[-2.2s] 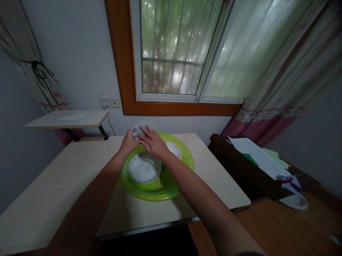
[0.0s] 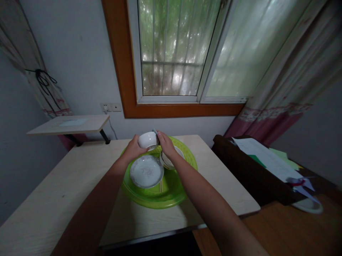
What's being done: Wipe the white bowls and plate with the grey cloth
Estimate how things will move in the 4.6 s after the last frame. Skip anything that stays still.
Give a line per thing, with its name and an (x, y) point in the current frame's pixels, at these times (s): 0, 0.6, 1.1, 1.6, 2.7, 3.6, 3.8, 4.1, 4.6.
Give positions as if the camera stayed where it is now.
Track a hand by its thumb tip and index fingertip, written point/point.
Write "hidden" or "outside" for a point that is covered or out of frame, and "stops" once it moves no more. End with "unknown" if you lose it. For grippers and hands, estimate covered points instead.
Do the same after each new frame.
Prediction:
white bowl with red pattern: (148, 141) (145, 143) (146, 142) (145, 142) (141, 135) (146, 141) (147, 139) (148, 137) (148, 143)
grey cloth: (157, 135) (148, 135) (150, 136) (150, 135) (151, 139) (151, 136) (156, 134) (159, 135) hidden
left hand: (149, 149)/(142, 141) (149, 149)/(143, 142) (149, 149)/(143, 141) (149, 148)/(142, 141) (145, 141)/(135, 137) (149, 149)/(142, 142) (149, 147)/(141, 141) (147, 144)/(140, 138) (150, 149)/(145, 141)
right hand: (158, 133)/(153, 130) (148, 142)/(144, 135) (151, 139)/(149, 132) (150, 140)/(147, 133) (152, 138)/(152, 130) (152, 139)/(149, 132) (153, 138)/(154, 129) (151, 139)/(157, 128) (151, 147)/(150, 133)

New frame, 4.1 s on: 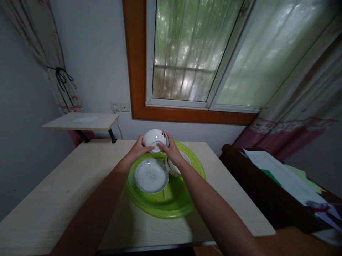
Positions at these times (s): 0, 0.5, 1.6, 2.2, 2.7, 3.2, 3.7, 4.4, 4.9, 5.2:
white bowl with red pattern: (155, 140) (155, 146) (153, 145) (150, 144) (151, 141) (148, 137) (152, 145) (157, 145) (157, 148) (156, 148)
grey cloth: (167, 139) hidden (160, 140) (153, 138) (158, 138) (156, 140) (157, 138) hidden hidden hidden
left hand: (154, 147)/(147, 140) (156, 153)/(151, 144) (155, 154)/(150, 145) (154, 153)/(150, 145) (154, 149)/(147, 142) (151, 143)/(143, 139) (155, 153)/(150, 145) (156, 152)/(150, 144) (157, 156)/(154, 144) (153, 154)/(155, 145)
right hand: (159, 143)/(165, 131) (157, 151)/(158, 136) (161, 142)/(159, 135) (152, 150)/(148, 143) (160, 143)/(157, 135) (156, 145)/(156, 134) (155, 147)/(151, 139) (167, 136)/(164, 140) (161, 140)/(163, 146) (158, 143)/(159, 146)

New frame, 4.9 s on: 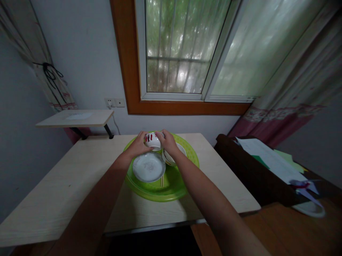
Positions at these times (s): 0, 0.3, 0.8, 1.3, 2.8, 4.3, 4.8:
white bowl with red pattern: (153, 140) (152, 141) (153, 141) (153, 140) (153, 140) (152, 139) (145, 135)
left hand: (153, 148)/(150, 137) (150, 147)/(150, 138) (148, 146)/(150, 138) (147, 145)/(149, 137) (149, 146)/(150, 137) (152, 148)/(148, 139) (148, 141)/(142, 135)
right hand: (156, 132)/(159, 138) (153, 136)/(155, 139) (161, 130)/(158, 141) (162, 130)/(160, 139) (161, 130)/(156, 135) (157, 133)/(155, 131) (149, 141)/(143, 133)

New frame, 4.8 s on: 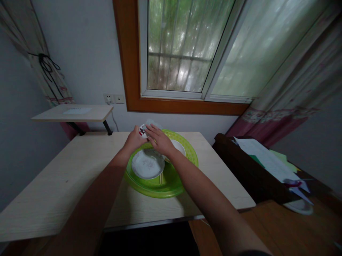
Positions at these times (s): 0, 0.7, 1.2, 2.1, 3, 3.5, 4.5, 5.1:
grey cloth: (151, 126) (150, 127) (151, 129) hidden (152, 128) (158, 131) (155, 137) (156, 135)
right hand: (149, 138)/(144, 130) (149, 139)/(144, 128) (152, 134)/(149, 125) (151, 138)/(157, 123) (149, 141)/(147, 128) (160, 128)/(155, 124) (156, 130)/(153, 126) (154, 133)/(156, 124)

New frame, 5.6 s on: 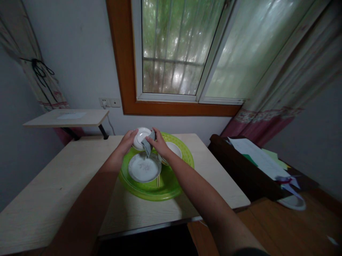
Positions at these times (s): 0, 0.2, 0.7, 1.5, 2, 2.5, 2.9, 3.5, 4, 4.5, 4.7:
white bowl with red pattern: (142, 139) (141, 140) (138, 139) (137, 138) (136, 137) (135, 137) (135, 138) (137, 138) (138, 138) (135, 136) (134, 136)
grey cloth: (149, 143) (148, 144) (148, 142) (144, 142) (142, 140) (140, 140) (137, 141) (138, 141) (136, 143) (134, 145) (136, 141)
right hand: (147, 138)/(152, 128) (145, 140)/(152, 128) (145, 139)/(149, 140) (144, 143)/(145, 144) (144, 141)/(143, 136) (143, 143)/(142, 134) (141, 146)/(139, 137) (143, 145)/(141, 135) (141, 149)/(138, 138) (140, 152)/(136, 141) (141, 146)/(139, 135)

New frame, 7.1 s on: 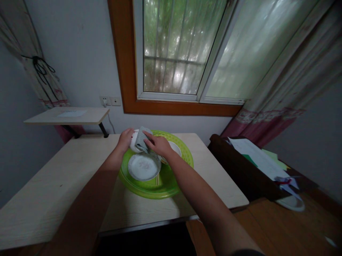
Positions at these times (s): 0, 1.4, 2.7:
grey cloth: (143, 139) (142, 148) (144, 146)
left hand: (135, 130)/(135, 133) (129, 127)/(128, 131) (130, 125)/(131, 129)
right hand: (145, 141)/(145, 131) (145, 147)/(150, 147) (146, 138)/(147, 137)

